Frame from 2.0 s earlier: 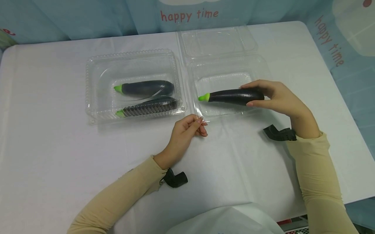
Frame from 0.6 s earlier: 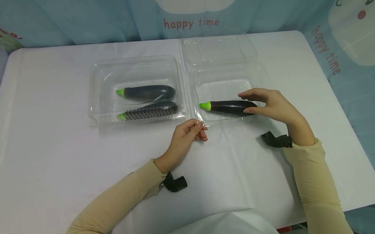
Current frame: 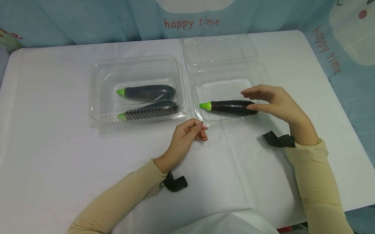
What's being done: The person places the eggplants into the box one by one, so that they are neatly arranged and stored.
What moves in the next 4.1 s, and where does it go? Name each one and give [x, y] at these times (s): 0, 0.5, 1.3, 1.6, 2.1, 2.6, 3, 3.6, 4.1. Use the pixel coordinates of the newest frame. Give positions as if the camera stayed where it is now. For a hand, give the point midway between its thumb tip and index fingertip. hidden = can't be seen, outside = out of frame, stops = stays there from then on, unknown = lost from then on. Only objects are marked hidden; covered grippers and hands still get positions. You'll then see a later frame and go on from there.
right hand: [243, 100] [254, 93] [276, 65] [274, 58] [267, 48] [261, 43] [256, 46] [250, 50] [249, 50]

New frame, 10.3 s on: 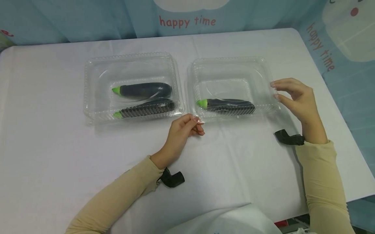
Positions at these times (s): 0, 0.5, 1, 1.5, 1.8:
clear plastic clamshell box: [231, 88] [231, 87] [232, 84] [232, 85] [226, 79]
right hand: [272, 90] [271, 90] [273, 90] [274, 100] [268, 88]

